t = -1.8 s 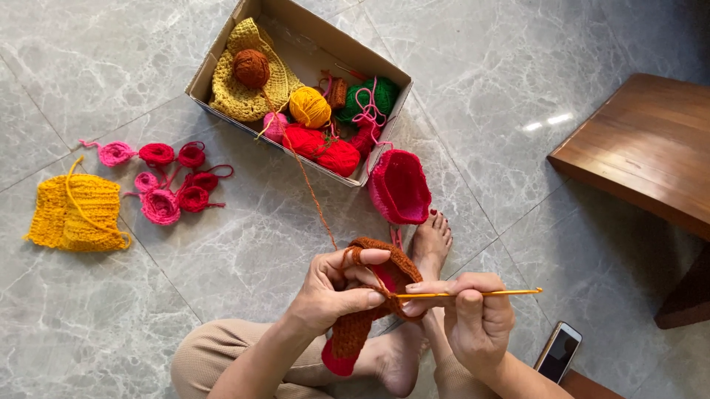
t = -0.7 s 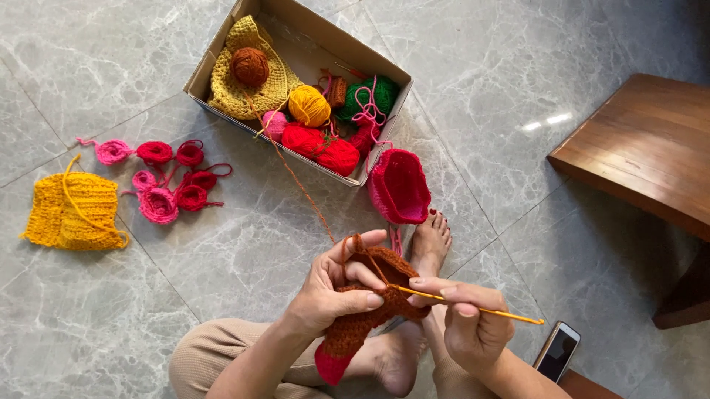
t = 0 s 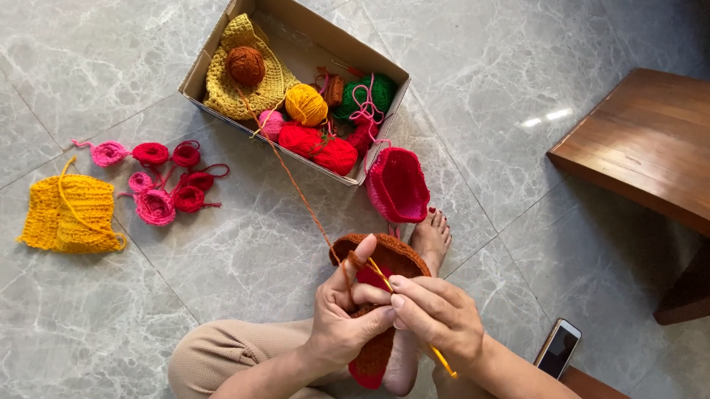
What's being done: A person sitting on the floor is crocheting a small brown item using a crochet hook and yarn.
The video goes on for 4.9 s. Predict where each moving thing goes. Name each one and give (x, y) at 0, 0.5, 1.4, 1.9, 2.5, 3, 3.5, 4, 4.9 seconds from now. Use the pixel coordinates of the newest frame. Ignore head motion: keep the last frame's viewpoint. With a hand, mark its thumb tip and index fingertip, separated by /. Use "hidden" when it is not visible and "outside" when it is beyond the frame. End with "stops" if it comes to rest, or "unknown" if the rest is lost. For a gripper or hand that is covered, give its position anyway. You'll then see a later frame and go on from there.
orange crochet hook: (412, 317) (460, 306) (444, 279) (449, 285) (461, 283) (449, 282) (459, 277) (408, 318) (424, 319)
brown and red crochet piece: (377, 307) (366, 314) (404, 303) (405, 317) (394, 325) (385, 315) (386, 317) (385, 302) (393, 303)
left hand: (394, 314)/(372, 239) (374, 304)/(383, 244) (360, 309)/(356, 303) (299, 287)/(285, 265) (397, 310)/(364, 215) (390, 310)/(389, 231) (382, 310)/(386, 244) (381, 311)/(378, 237) (393, 311)/(386, 252)
right hand: (398, 317)/(395, 306) (454, 315)/(443, 300) (461, 278)/(447, 276) (461, 278)/(445, 286) (459, 288)/(448, 283) (457, 285)/(443, 280) (470, 279)/(452, 277) (400, 318)/(395, 316) (410, 307)/(408, 303)

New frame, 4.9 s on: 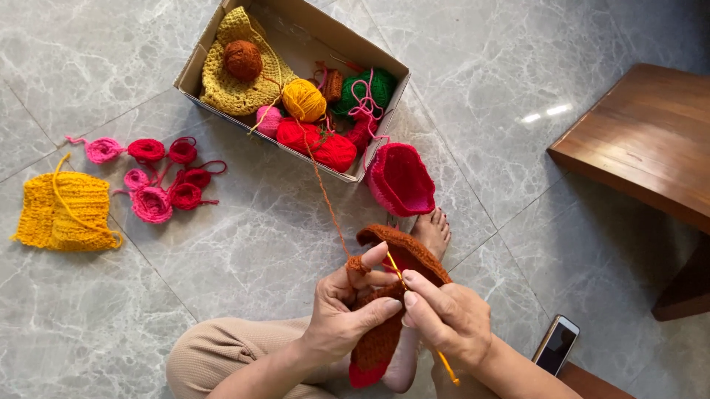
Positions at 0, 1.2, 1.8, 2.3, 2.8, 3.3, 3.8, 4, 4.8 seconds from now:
orange crochet hook: (422, 317) (436, 308) (420, 308) (450, 287) (462, 284) (429, 305) (448, 310) (468, 305) (440, 280)
brown and red crochet piece: (390, 301) (377, 309) (387, 307) (379, 318) (382, 312) (378, 310) (378, 307) (375, 307) (386, 308)
left hand: (390, 310)/(383, 250) (392, 303)/(369, 228) (395, 316)/(389, 269) (388, 316)/(376, 224) (382, 314)/(369, 220) (395, 309)/(366, 227) (384, 312)/(370, 222) stops
right hand: (407, 305)/(406, 301) (423, 308)/(417, 298) (407, 307)/(404, 302) (466, 290)/(447, 285) (479, 284)/(463, 284) (419, 305)/(415, 296) (445, 318)/(436, 303) (466, 314)/(453, 300) (447, 282)/(428, 280)

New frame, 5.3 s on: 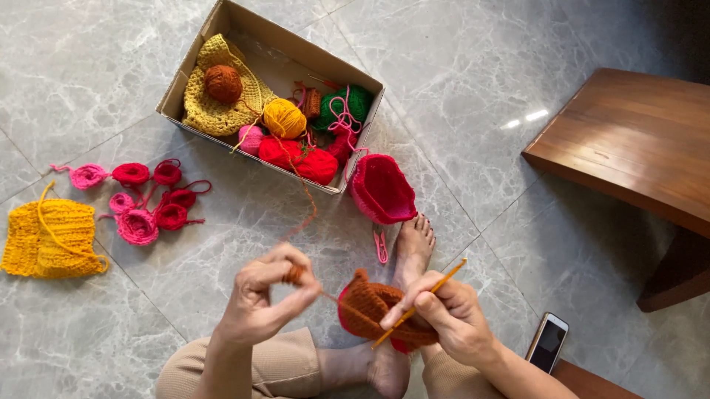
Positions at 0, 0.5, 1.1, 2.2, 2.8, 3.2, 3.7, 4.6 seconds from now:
orange crochet hook: (419, 304) (411, 328) (428, 282) (443, 309) (428, 286) (437, 280) (428, 293) (440, 307)
brown and red crochet piece: (383, 313) (375, 336) (380, 318) (365, 332) (375, 317) (377, 323) (370, 313) (390, 298)
left hand: (313, 298)/(310, 297) (291, 305)/(294, 297) (386, 321)/(355, 235) (370, 322)/(376, 256) (384, 320)/(383, 260) (378, 311)/(382, 269) (363, 285)/(371, 270) (390, 324)/(393, 257)
right hand: (420, 297)/(409, 307) (417, 315)/(407, 327) (443, 279)/(425, 281) (442, 316)/(430, 302) (437, 289)/(419, 286) (449, 283)/(431, 284) (432, 291)/(414, 292) (426, 301)/(422, 299)

